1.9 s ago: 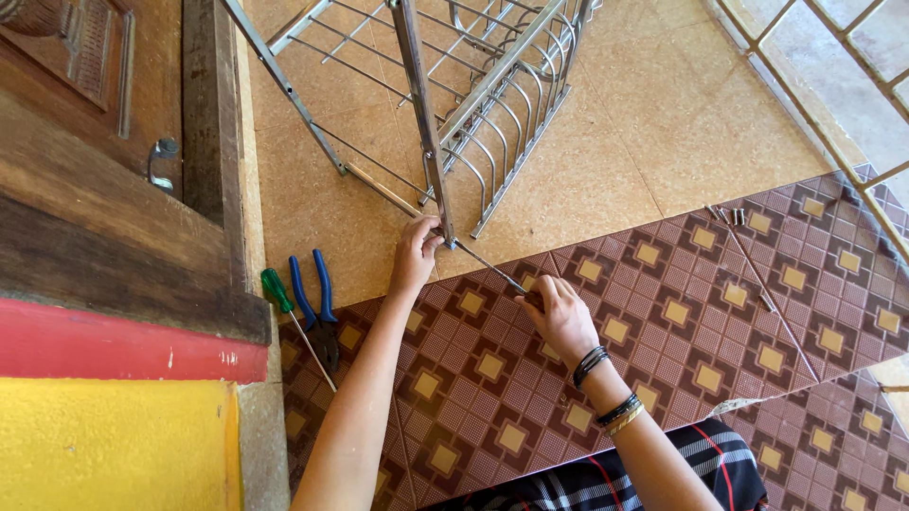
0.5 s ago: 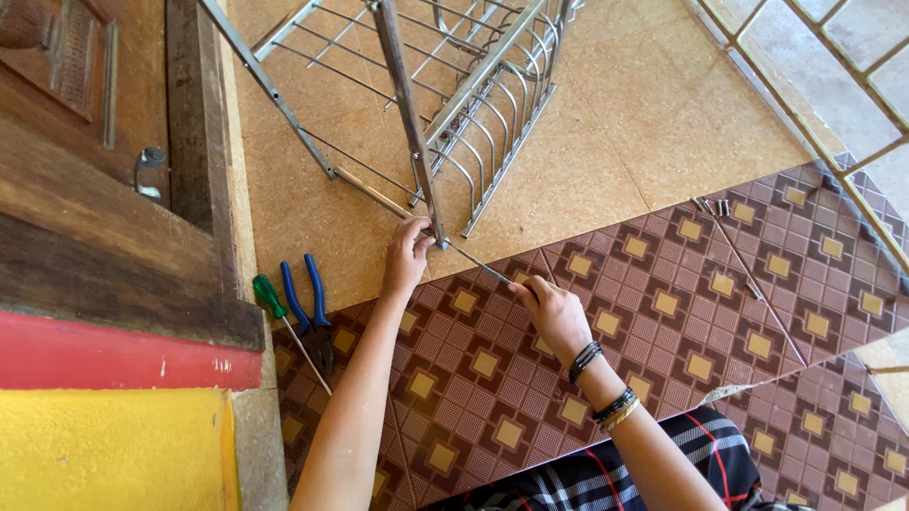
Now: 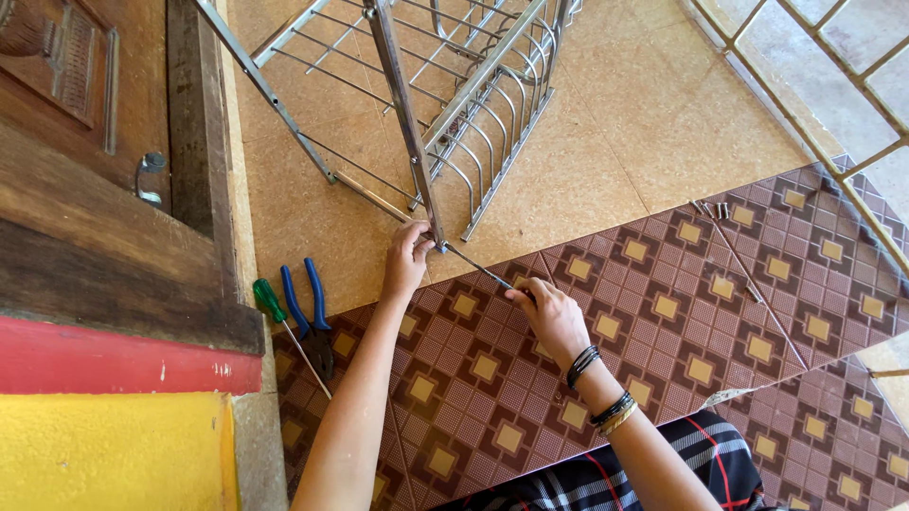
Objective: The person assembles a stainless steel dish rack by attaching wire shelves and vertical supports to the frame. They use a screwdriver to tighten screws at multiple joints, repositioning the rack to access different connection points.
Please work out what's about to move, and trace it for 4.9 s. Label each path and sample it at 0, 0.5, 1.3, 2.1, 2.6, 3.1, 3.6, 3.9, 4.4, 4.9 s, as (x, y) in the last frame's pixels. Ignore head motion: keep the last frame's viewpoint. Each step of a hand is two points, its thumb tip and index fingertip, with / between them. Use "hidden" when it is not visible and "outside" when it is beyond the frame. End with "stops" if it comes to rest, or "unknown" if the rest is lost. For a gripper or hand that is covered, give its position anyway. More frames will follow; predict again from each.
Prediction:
stainless steel dish rack: (420, 91) (419, 90) (418, 91) (421, 85) (420, 83) (439, 69) (470, 59) (484, 69) (499, 86) (533, 98)
screwdriver with orange and black handle: (503, 282) (501, 285) (498, 286) (587, 256) (595, 260) (622, 260) (680, 270) (672, 268) (669, 273) (666, 278)
left hand: (433, 239)/(427, 227) (433, 240)/(427, 229) (433, 241)/(428, 229) (430, 241)/(430, 227) (452, 246)/(440, 229) (488, 249)/(488, 245) (571, 261)/(564, 258) (593, 261)/(579, 255) (424, 235)/(419, 244) (439, 232)/(441, 221)
right hand: (504, 297)/(530, 290) (501, 305)/(530, 290) (505, 296)/(521, 294) (586, 277)/(600, 269) (582, 278)/(602, 268) (605, 276)/(617, 269) (657, 286)/(670, 281) (666, 262)/(683, 257) (666, 227)/(669, 208) (679, 220)/(679, 215)

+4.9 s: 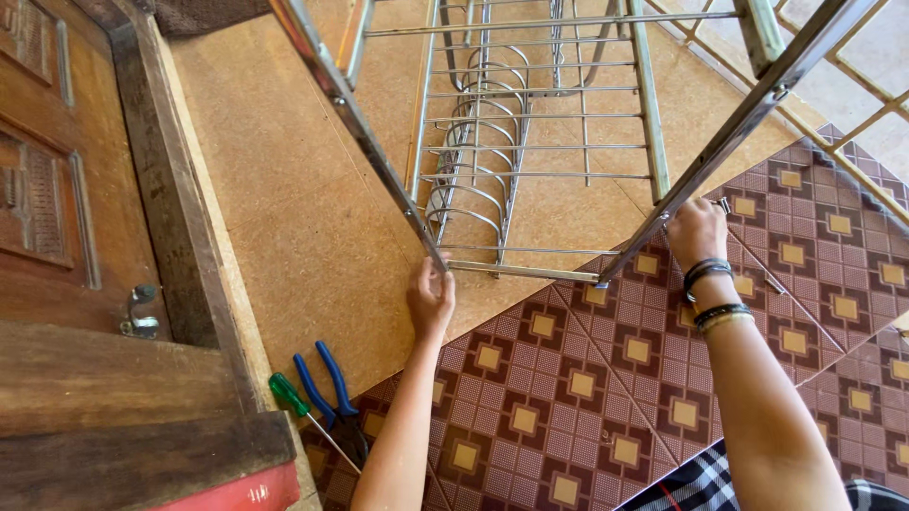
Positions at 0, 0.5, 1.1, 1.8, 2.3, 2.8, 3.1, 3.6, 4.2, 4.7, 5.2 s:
stainless steel dish rack: (518, 121) (529, 119) (528, 102) (526, 114) (526, 125) (521, 134) (527, 135) stops
small metal screw: hidden hidden hidden hidden hidden (541, 306) (534, 307) (524, 309) (511, 311) (516, 310) (520, 308)
left hand: (447, 271)/(447, 260) (446, 264)/(456, 260) (456, 275)/(462, 272) (527, 308)/(520, 288) (528, 311)/(520, 299) (531, 307)/(527, 281) (520, 313)/(537, 274) (508, 304)/(510, 313) (503, 311)/(507, 311) (509, 314)/(511, 313) (516, 313)/(517, 311)
right hand: (678, 214)/(677, 208) (666, 252)/(656, 248) (623, 251)/(653, 243) (642, 246)/(668, 224) (558, 309)/(562, 295) (548, 307)/(562, 304) (520, 340)/(518, 332) (504, 343)/(499, 320) (525, 326)/(521, 318) (554, 275)/(549, 282) (554, 279)/(551, 279)

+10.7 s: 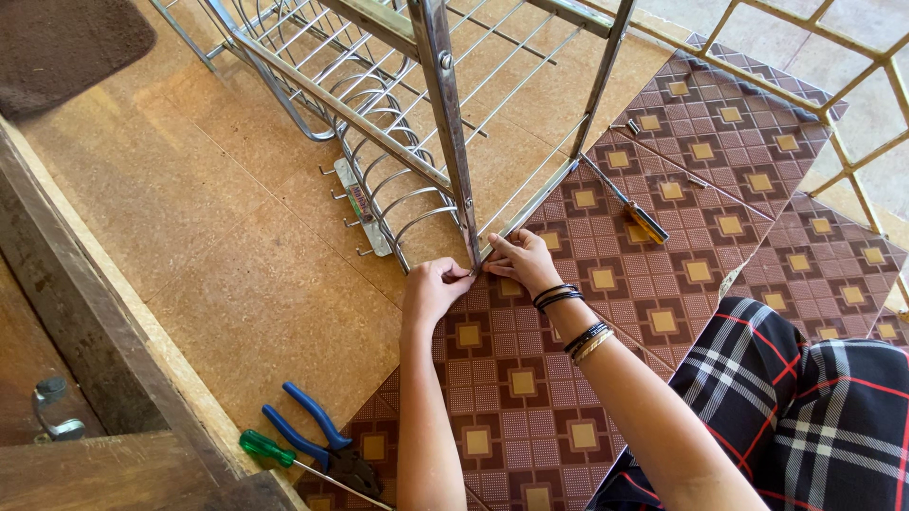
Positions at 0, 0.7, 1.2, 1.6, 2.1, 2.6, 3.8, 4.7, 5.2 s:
stainless steel dish rack: (423, 104) (426, 103) (426, 102) (425, 102) (426, 103) (426, 103) (425, 106) (409, 89) (289, 91)
left hand: (471, 278)/(466, 273) (476, 273)/(474, 279) (471, 278)/(470, 275) (471, 276)/(475, 283) (473, 275)/(473, 272) (476, 277)/(473, 272) (479, 269)/(477, 240) (493, 251)/(489, 238) (519, 266)/(490, 218)
right hand: (494, 235)/(496, 244) (496, 235)/(498, 244) (496, 235)/(498, 245) (495, 235)/(498, 245) (496, 235)/(498, 244) (496, 236)/(499, 246) (530, 233)/(567, 223) (525, 191)/(550, 167) (502, 152)/(506, 133)

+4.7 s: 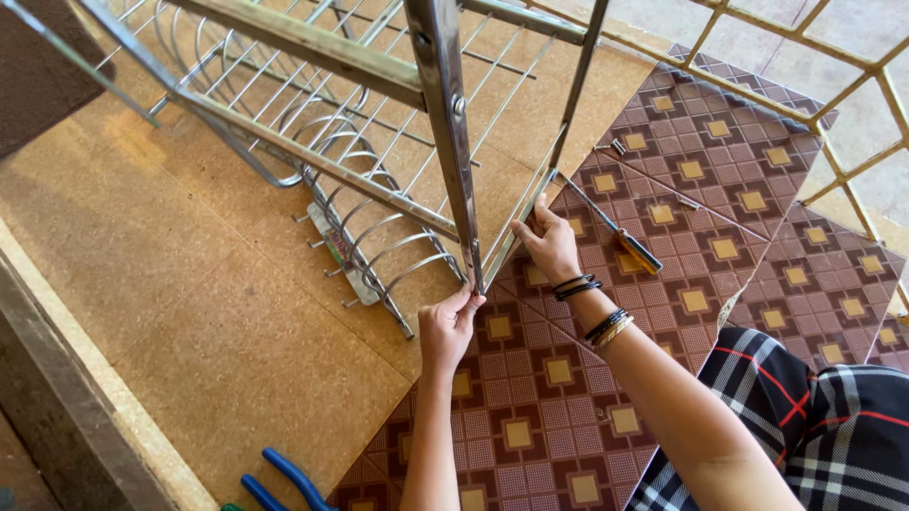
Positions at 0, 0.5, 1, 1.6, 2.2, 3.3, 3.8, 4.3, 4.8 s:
stainless steel dish rack: (384, 128) (253, 138) (270, 132) (260, 121) (275, 115) stops
screwdriver with orange and black handle: hidden hidden (620, 227) (556, 260) (534, 333) (533, 331) (533, 329) (528, 329) (524, 328)
left hand: (482, 294)/(477, 280) (510, 308)/(476, 261) (492, 270)/(481, 253) (500, 245)/(492, 225) (491, 238)/(486, 221) (503, 252)/(501, 253) (506, 254)/(502, 256) (509, 255)/(509, 255) (510, 258)/(510, 257)
right hand: (511, 224)/(536, 197) (485, 182)/(488, 161) (601, 247)/(631, 231) (557, 276)/(564, 269) (533, 338)/(536, 331) (529, 336)/(534, 329) (529, 336)/(532, 330) (521, 337)/(531, 325) (524, 330)/(514, 332)

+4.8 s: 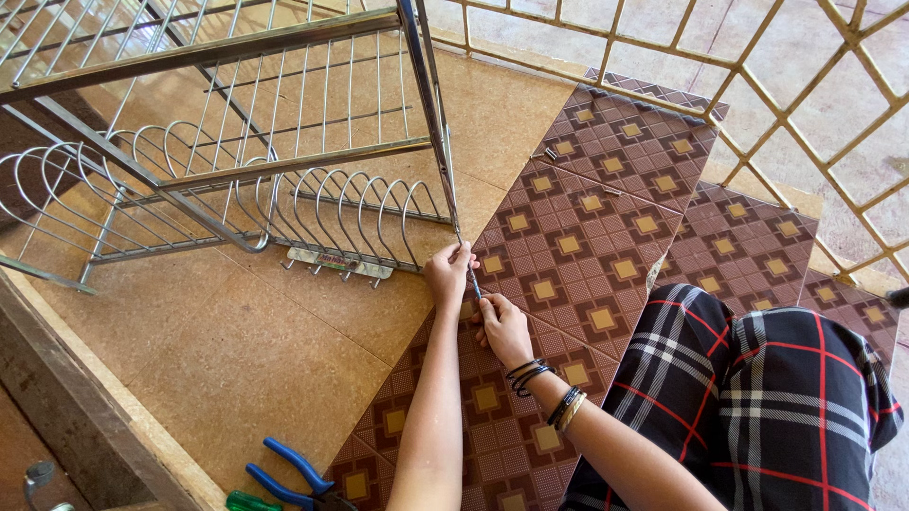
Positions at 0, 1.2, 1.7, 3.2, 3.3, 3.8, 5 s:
left hand: (466, 244)/(468, 245) (465, 244)/(461, 238) (464, 243)/(461, 239) (459, 208)/(459, 210) (461, 209)/(460, 210) (458, 212)/(458, 214) (454, 214)/(456, 211)

